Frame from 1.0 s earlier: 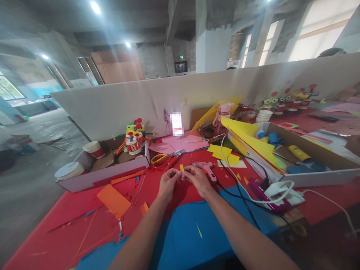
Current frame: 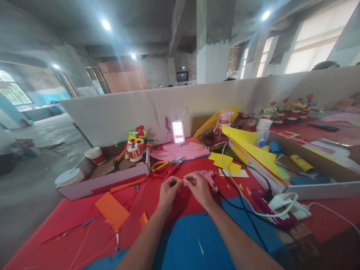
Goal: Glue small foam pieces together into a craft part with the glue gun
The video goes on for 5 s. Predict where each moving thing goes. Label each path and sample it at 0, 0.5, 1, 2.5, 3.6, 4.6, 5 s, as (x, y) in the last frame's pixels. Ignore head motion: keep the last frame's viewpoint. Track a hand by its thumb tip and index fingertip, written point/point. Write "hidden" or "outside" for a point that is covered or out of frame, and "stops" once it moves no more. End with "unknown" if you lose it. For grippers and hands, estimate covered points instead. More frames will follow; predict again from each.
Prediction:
small yellow foam piece: (180, 181) (188, 184) (187, 185) (185, 179) (186, 182) (181, 184) (183, 181)

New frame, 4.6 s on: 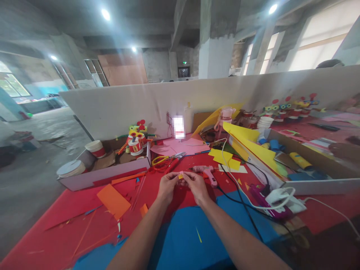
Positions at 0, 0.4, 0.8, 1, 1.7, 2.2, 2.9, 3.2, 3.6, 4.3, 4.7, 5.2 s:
small yellow foam piece: (181, 177) (182, 174) (183, 177) (182, 176) (182, 175) (182, 176) (179, 173) (178, 172) stops
pink glue gun: (206, 171) (206, 171) (206, 171) (206, 171) (206, 171) (206, 171) (205, 170) (206, 160) (200, 168) (197, 172) (196, 172) (198, 170)
left hand: (184, 175)/(182, 175) (181, 172)/(181, 174) (183, 174)/(181, 178) (183, 174)/(182, 177) (184, 175)/(183, 175) (186, 176)/(186, 176) (183, 174)/(181, 175) (181, 173)/(179, 174) (179, 172)/(176, 173) stops
right hand: (182, 173)/(180, 173) (184, 171)/(183, 172) (183, 173)/(182, 173) (183, 174)/(183, 172) (183, 173)/(183, 172) (184, 174)/(185, 175) (211, 177)/(211, 172) (204, 169)/(205, 168) (200, 173)/(196, 178) (195, 178)/(196, 186) (194, 179)/(198, 188) (196, 177)/(199, 186)

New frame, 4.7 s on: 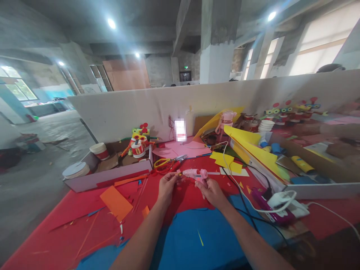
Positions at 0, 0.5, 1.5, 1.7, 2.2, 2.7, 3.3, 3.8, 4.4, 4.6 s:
small yellow foam piece: (179, 173) (180, 172) (183, 173) (185, 174) (186, 178) (187, 179) (186, 177) (182, 175) (178, 173) (178, 174)
pink glue gun: (197, 174) (200, 172) (211, 174) (211, 174) (211, 174) (211, 174) (211, 174) (211, 174) (205, 164) (203, 165)
left hand: (180, 174)/(180, 174) (179, 173)/(177, 175) (181, 175)/(180, 177) (183, 175)/(182, 177) (186, 178)/(184, 180) (188, 178)/(185, 180) (188, 178)/(187, 176) (186, 176)/(184, 175) (180, 174)/(178, 174) (180, 174)/(178, 174)
right hand: (196, 181)/(200, 191) (198, 179)/(200, 188) (187, 177)/(184, 167) (186, 177)/(183, 170) (186, 176)/(185, 175) (187, 176)/(186, 175) (187, 176)/(190, 175) (197, 170)/(198, 172) (207, 174)/(208, 171) (201, 173)/(200, 175)

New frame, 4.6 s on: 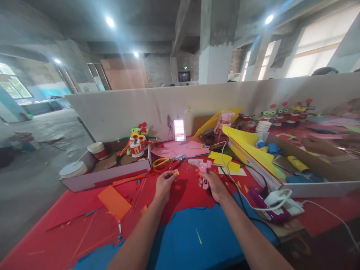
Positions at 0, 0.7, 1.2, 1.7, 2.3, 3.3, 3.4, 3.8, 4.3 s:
pink glue gun: (201, 164) (194, 173) (193, 173) (192, 174) (192, 174) (203, 168) (201, 167) (204, 171) (204, 171)
right hand: (199, 172)/(198, 174) (194, 179)/(194, 187) (192, 180)/(193, 186) (191, 181)/(188, 175) (191, 182)/(188, 179) (198, 173)/(203, 179) (200, 172)/(205, 178) (181, 174)/(183, 170) (182, 177)/(182, 174)

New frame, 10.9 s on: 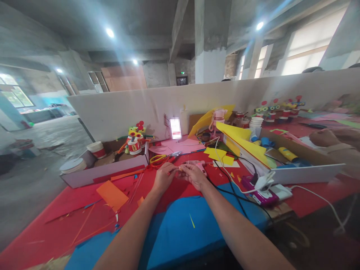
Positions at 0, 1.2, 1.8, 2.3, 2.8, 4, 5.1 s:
right hand: (181, 166)/(181, 169) (177, 168)/(174, 167) (177, 169)/(172, 167) (180, 167)/(173, 166) (180, 168)/(174, 168) (181, 168)/(174, 168) (181, 168)/(175, 164)

